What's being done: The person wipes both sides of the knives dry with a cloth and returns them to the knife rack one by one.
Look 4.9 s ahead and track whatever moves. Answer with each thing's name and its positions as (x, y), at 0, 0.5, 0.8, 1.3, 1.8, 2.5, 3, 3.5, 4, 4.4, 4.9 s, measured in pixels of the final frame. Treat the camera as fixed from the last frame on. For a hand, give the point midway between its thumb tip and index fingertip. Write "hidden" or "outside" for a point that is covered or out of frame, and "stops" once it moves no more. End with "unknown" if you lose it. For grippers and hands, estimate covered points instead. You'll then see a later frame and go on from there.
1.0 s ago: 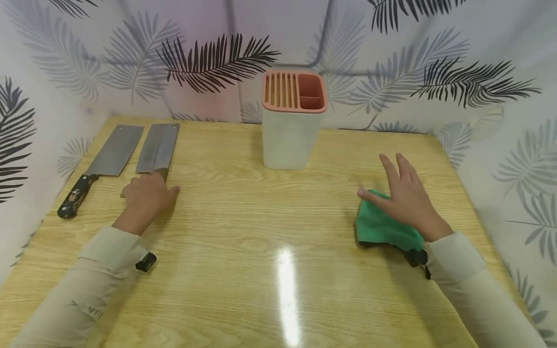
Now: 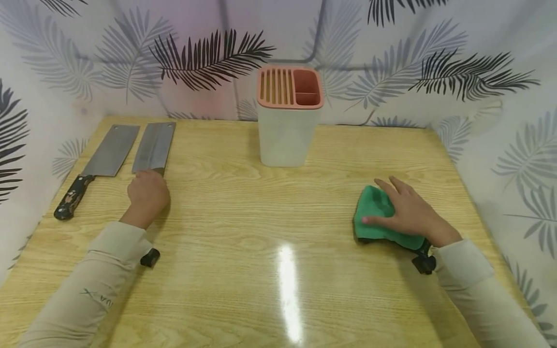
cleaver with olive-green handle: (153, 158) (154, 157) (154, 155) (153, 142) (155, 121) (171, 114) (180, 115) (190, 126) (198, 130) (218, 144) (247, 148)
green cloth: (383, 218) (383, 218) (383, 218) (381, 217) (381, 217) (381, 214) (381, 208) (387, 187) (374, 166) (353, 154) (341, 120)
left hand: (164, 179) (159, 178) (156, 176) (154, 169) (161, 154) (178, 153) (184, 157) (193, 167) (200, 170) (212, 179) (239, 185)

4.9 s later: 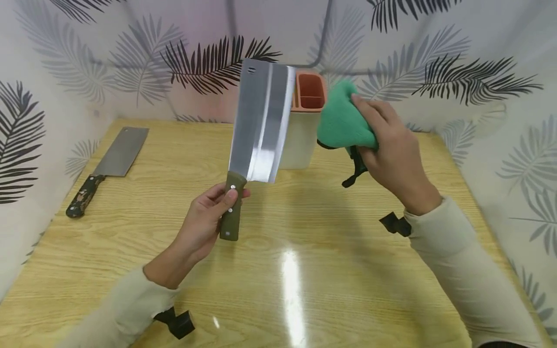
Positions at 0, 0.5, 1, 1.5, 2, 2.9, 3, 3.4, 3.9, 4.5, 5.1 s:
cleaver with olive-green handle: (253, 149) (261, 156) (273, 160) (275, 164) (289, 172) (281, 155) (281, 155) (294, 167) (292, 163) (285, 158) (292, 167)
green cloth: (346, 122) (301, 125) (276, 148) (273, 167) (291, 112) (274, 169) (276, 162) (300, 110) (299, 107) (282, 148) (296, 107)
left hand: (245, 186) (262, 194) (266, 198) (270, 200) (278, 208) (272, 197) (274, 198) (284, 202) (282, 194) (277, 193) (280, 198)
right hand: (352, 121) (316, 125) (279, 155) (285, 169) (302, 119) (289, 169) (291, 166) (315, 119) (312, 115) (294, 151) (307, 119)

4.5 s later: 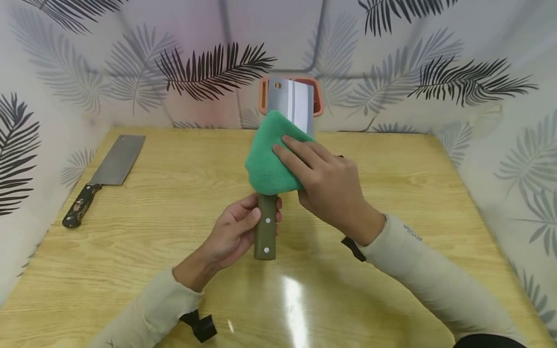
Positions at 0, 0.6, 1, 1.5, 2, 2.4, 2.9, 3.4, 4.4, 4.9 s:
cleaver with olive-green handle: (281, 164) (289, 173) (278, 166) (287, 174) (277, 164) (287, 171) (278, 154) (285, 164) (284, 163) (278, 163)
green cloth: (278, 154) (291, 113) (275, 154) (292, 111) (279, 149) (293, 111) (275, 132) (292, 95) (290, 99) (281, 128)
right hand: (290, 157) (302, 124) (276, 165) (296, 126) (285, 158) (298, 124) (280, 142) (294, 109) (289, 112) (283, 139)

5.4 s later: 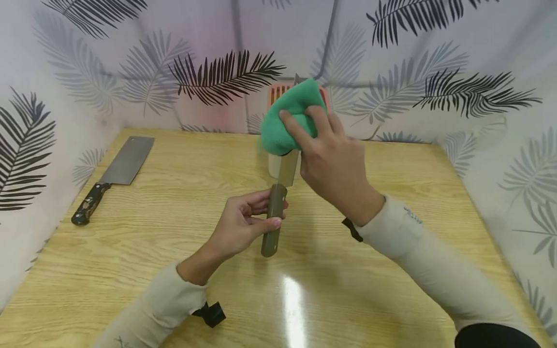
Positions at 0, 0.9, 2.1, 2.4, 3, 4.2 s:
cleaver with olive-green handle: (287, 166) (293, 169) (304, 174) (308, 178) (311, 176) (303, 158)
green cloth: (293, 118) (302, 109) (354, 109) (356, 120) (357, 116) (320, 159)
left hand: (284, 203) (287, 203) (289, 212) (292, 215) (294, 214) (292, 192)
right hand: (295, 129) (305, 121) (349, 100) (350, 106) (355, 103) (316, 154)

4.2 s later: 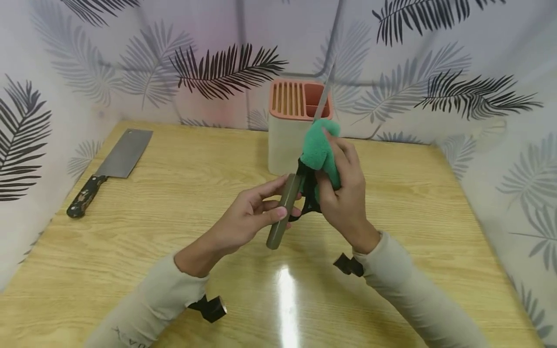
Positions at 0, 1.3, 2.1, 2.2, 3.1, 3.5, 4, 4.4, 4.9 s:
cleaver with olive-green handle: (305, 155) (283, 128) (305, 157) (304, 154) (286, 156) (291, 152) (288, 155) (290, 169) (296, 174)
green cloth: (322, 157) (275, 217) (299, 161) (321, 151) (290, 170) (308, 136) (290, 151) (292, 140) (302, 111)
left hand: (292, 189) (277, 177) (291, 199) (291, 197) (295, 198) (300, 201) (299, 205) (301, 211) (304, 216)
right hand: (317, 152) (277, 220) (308, 161) (319, 150) (287, 184) (308, 153) (297, 157) (292, 154) (301, 125)

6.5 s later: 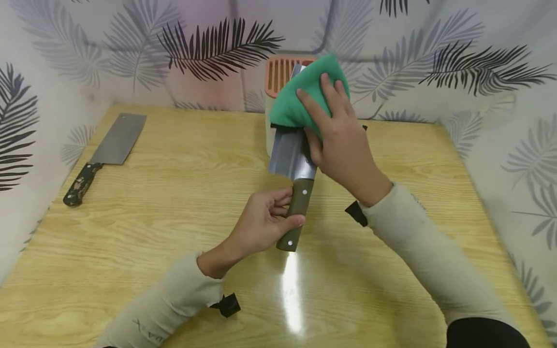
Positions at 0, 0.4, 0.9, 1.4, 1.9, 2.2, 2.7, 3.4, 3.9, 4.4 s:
cleaver with olive-green handle: (296, 156) (297, 155) (268, 128) (301, 159) (296, 147) (300, 146) (303, 163) (292, 150) (294, 148) (281, 134)
green cloth: (309, 95) (318, 90) (286, 158) (325, 85) (297, 129) (304, 115) (317, 86) (297, 120) (304, 89) (293, 140)
left hand: (303, 201) (301, 201) (287, 184) (307, 209) (304, 198) (305, 197) (303, 212) (300, 192) (302, 191) (294, 182)
right hand: (303, 113) (321, 102) (291, 159) (327, 96) (296, 140) (297, 125) (319, 84) (301, 130) (297, 108) (299, 153)

